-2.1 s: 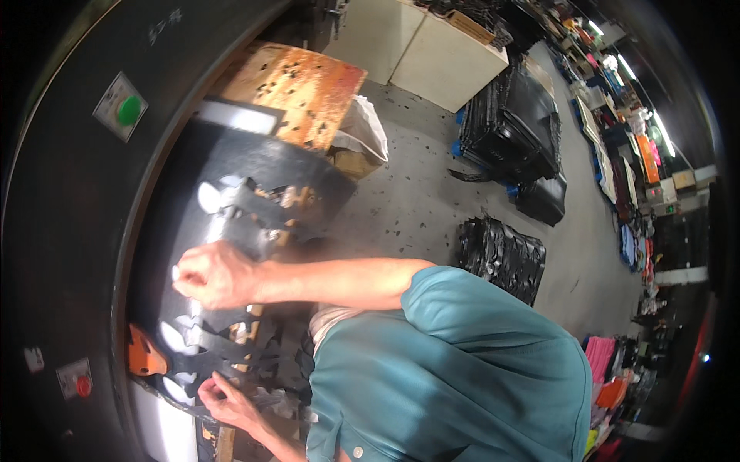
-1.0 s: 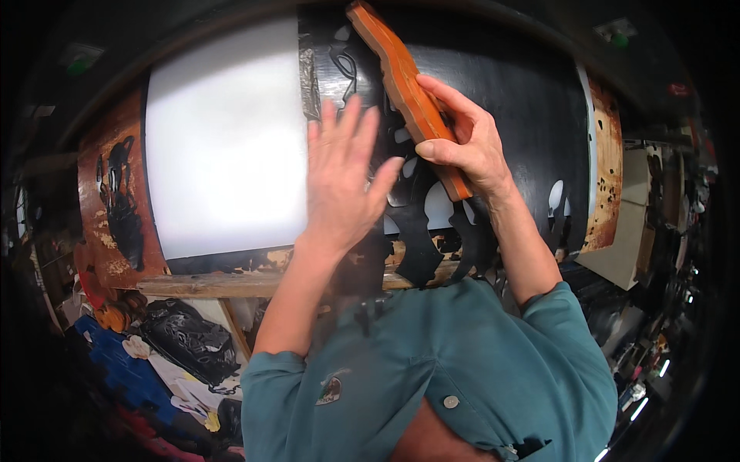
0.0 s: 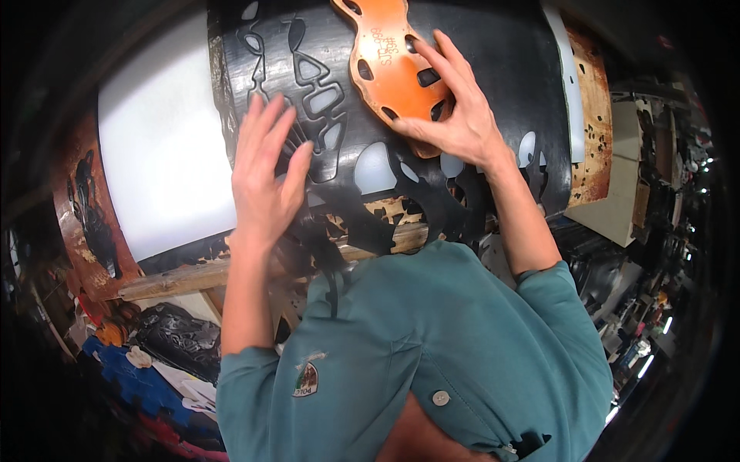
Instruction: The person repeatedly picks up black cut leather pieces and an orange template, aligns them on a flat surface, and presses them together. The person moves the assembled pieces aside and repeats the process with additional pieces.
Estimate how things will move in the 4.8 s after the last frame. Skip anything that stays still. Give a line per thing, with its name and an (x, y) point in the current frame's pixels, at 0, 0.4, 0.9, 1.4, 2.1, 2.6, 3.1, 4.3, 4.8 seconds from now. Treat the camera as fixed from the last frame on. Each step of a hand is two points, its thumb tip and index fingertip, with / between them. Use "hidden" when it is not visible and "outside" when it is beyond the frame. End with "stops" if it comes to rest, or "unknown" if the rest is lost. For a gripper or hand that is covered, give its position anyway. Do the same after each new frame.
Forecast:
orange cutting die template: (391, 60) (387, 68) (386, 120) hidden hidden (361, 162) (361, 179) stops
large black leather sheet: (387, 139) (405, 148) (429, 181) (469, 199) (507, 201) (512, 271) (511, 308) stops
sliding wooden press table with white board: (330, 139) (344, 150) (386, 199) (447, 198) (500, 178) (516, 247) (508, 262) stops
left hand: (307, 149)/(298, 119) (367, 223)/(361, 228) (340, 204)/(331, 216) (319, 197)/(315, 196) (354, 195)/(338, 190) (366, 283)/(353, 275) (346, 232)/(345, 213) (366, 247)/(368, 232) (349, 232)/(351, 215)
right hand: (398, 132)/(416, 50) (405, 149)/(423, 85) (611, 120)/(607, 116) (472, 163)/(482, 164) (465, 157)/(474, 157) (373, 215)/(400, 167) (354, 250)/(379, 194) stops

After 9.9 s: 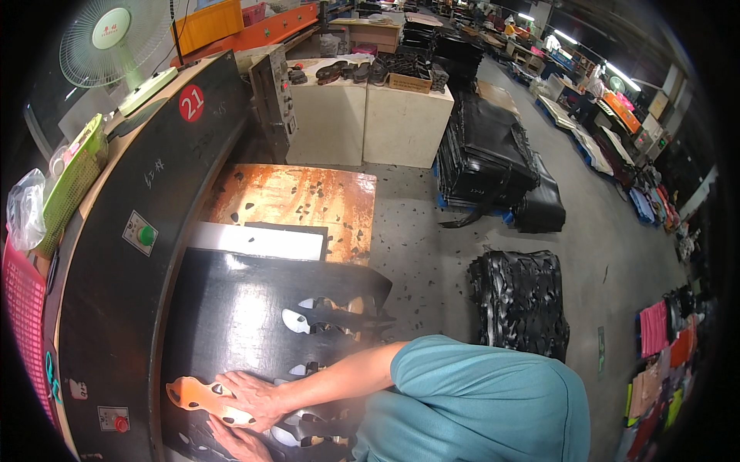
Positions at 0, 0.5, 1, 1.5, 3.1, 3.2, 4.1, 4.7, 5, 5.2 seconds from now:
orange cutting die template: (208, 400) (207, 399) (207, 396) (204, 392) (219, 327) (217, 328) (206, 331) (214, 349) (211, 358) (224, 368)
large black leather sheet: (252, 355) (252, 355) (252, 355) (252, 355) (252, 355) (252, 355) (252, 355) (252, 355) (238, 399) (253, 408)
sliding wooden press table with white board: (261, 331) (261, 331) (261, 331) (261, 331) (261, 331) (261, 331) (261, 331) (261, 331) (259, 417) (273, 421)
left hand: (228, 422)/(213, 416) (229, 423)/(213, 418) (228, 425)/(211, 417) (231, 428)/(211, 417) (203, 417)/(179, 408) (202, 417)/(178, 408) (204, 420)/(178, 410) (212, 441)/(203, 432) (287, 425)/(286, 434) (283, 428)/(285, 436)
right hand: (248, 426)/(218, 396) (249, 426)/(219, 396) (246, 422)/(215, 397) (242, 416)/(212, 380) (236, 377)/(203, 340) (234, 379)/(201, 342) (222, 372)/(191, 348) (236, 382)/(201, 348) (214, 354)/(197, 333) (188, 293)/(190, 292)

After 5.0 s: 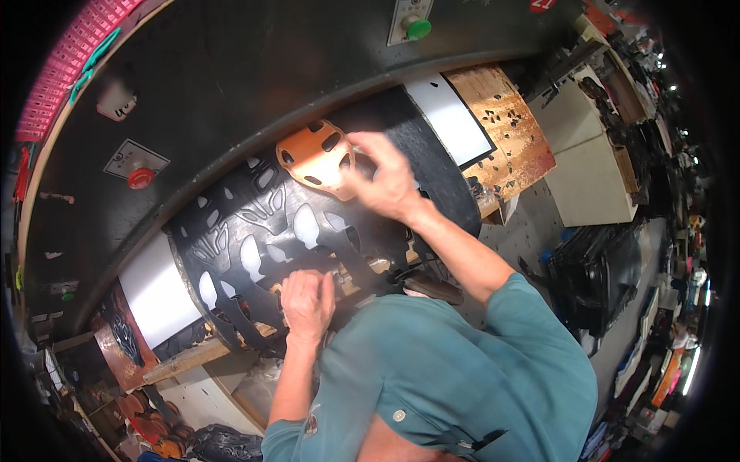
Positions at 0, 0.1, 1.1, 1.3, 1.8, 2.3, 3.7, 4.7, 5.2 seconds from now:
orange cutting die template: (314, 156) (316, 174) (316, 174) (316, 174) (316, 174) (331, 216) (327, 144) (408, 117) (374, 109)
large black leather sheet: (312, 214) (312, 226) (306, 197) (309, 192) (327, 233) (308, 253) stops
sliding wooden press table with white board: (289, 231) (295, 244) (332, 188) (337, 184) (362, 213) (289, 266) stops
left hand: (327, 274)/(321, 281) (320, 272)/(314, 280) (287, 241)/(276, 256) (300, 244)/(285, 256) (361, 327)/(345, 331) (338, 307)/(332, 281) (381, 222)/(362, 206) (332, 218)/(305, 163) (332, 212)/(302, 162)
right hand: (349, 166)/(355, 136) (407, 108)/(407, 110) (383, 187)/(391, 186) (386, 195)/(390, 190) (411, 248)/(415, 232) (369, 309)/(376, 258) (345, 177)/(331, 117) (432, 195)/(430, 109) (402, 182)/(399, 104)

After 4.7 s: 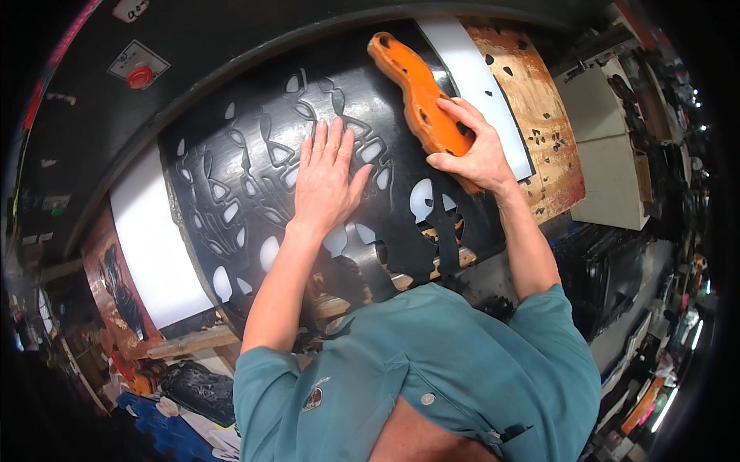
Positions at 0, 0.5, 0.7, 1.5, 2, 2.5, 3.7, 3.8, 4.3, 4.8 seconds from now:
orange cutting die template: (425, 104) (401, 95) (411, 107) (405, 121) (416, 162) (416, 162) (416, 162) (411, 192) (408, 212) (457, 229)
large black leather sheet: (318, 185) (318, 185) (318, 185) (318, 185) (364, 247) (367, 242) (380, 248) (378, 253) (361, 276) (361, 276)
sliding wooden press table with white board: (301, 191) (301, 191) (301, 191) (301, 191) (335, 245) (353, 224) (378, 200) (377, 204) (335, 255) (335, 255)
left hand: (363, 168)/(349, 129) (363, 164)/(347, 128) (359, 166)/(344, 130) (346, 224)/(340, 200) (371, 263)/(365, 273) (354, 253)/(346, 261) (399, 334)/(385, 332) (404, 352)/(389, 350) (407, 291)/(403, 269) (424, 300)/(418, 277)
right hand: (432, 161)/(440, 104) (414, 150)/(420, 97) (430, 132)/(441, 90) (425, 166)/(445, 125) (484, 141)/(496, 134) (474, 198)/(477, 198) (474, 251)/(492, 233) (448, 264)/(486, 227) (429, 289)/(454, 240) (483, 294)/(471, 232)

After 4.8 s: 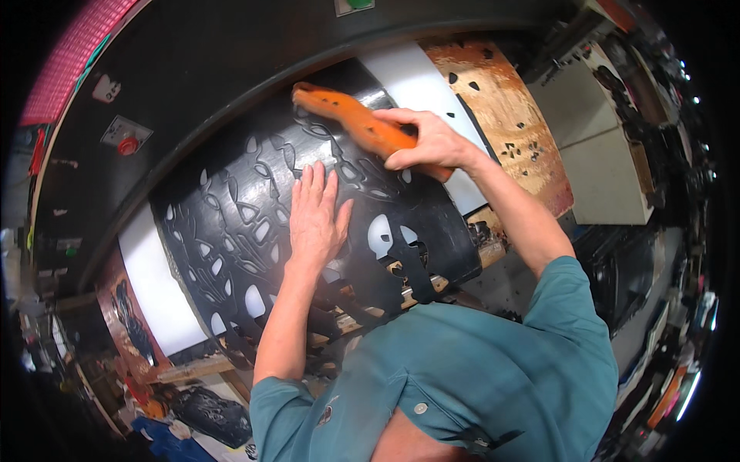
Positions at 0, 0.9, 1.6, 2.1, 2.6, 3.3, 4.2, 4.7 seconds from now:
orange cutting die template: (368, 127) (497, 109) (469, 127) (429, 155) stops
large black leather sheet: (301, 219) (301, 219) (312, 221) (307, 215) (302, 210) (297, 221) (312, 227) (313, 241)
black leather cut-out piece: hidden (209, 261) (209, 261) (209, 261) (204, 250) (203, 243) (325, 91) (269, 226)
left hand: (346, 204)/(331, 172) (396, 206)/(377, 168) (211, 291)/(189, 297) (204, 296)/(202, 289) (205, 296)/(207, 285) (207, 260)/(211, 264) (185, 300)/(189, 292) (246, 292)/(256, 294)
right hand: (390, 168)/(373, 118) (561, 131)/(469, 103) (483, 147)/(486, 125) (407, 129)/(404, 108) (232, 291)/(228, 282) (213, 249)/(222, 264) (328, 80)/(328, 81) (296, 277)/(282, 271)

